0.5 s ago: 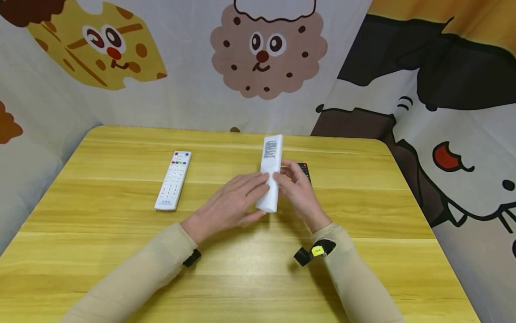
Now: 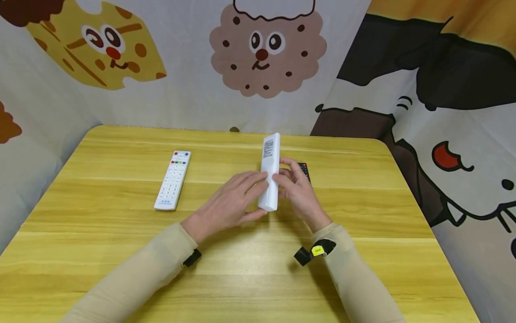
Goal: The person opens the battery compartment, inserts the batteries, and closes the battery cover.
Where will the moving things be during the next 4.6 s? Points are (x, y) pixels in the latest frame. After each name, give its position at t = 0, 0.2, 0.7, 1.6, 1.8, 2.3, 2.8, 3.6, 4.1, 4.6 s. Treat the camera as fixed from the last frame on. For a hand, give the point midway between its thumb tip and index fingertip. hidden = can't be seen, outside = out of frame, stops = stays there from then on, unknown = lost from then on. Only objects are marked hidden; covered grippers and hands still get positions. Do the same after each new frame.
white remote control with back label: (270, 172) (270, 172) (274, 173) (288, 172) (292, 173) (302, 174) (312, 175) (322, 180) (325, 182) (325, 184)
left hand: (269, 198) (269, 197) (262, 196) (248, 185) (244, 184) (236, 180) (232, 179) (228, 177) (225, 176) (221, 174)
right hand: (277, 166) (276, 166) (280, 167) (291, 168) (295, 168) (304, 168) (314, 169) (324, 174) (325, 177) (326, 179)

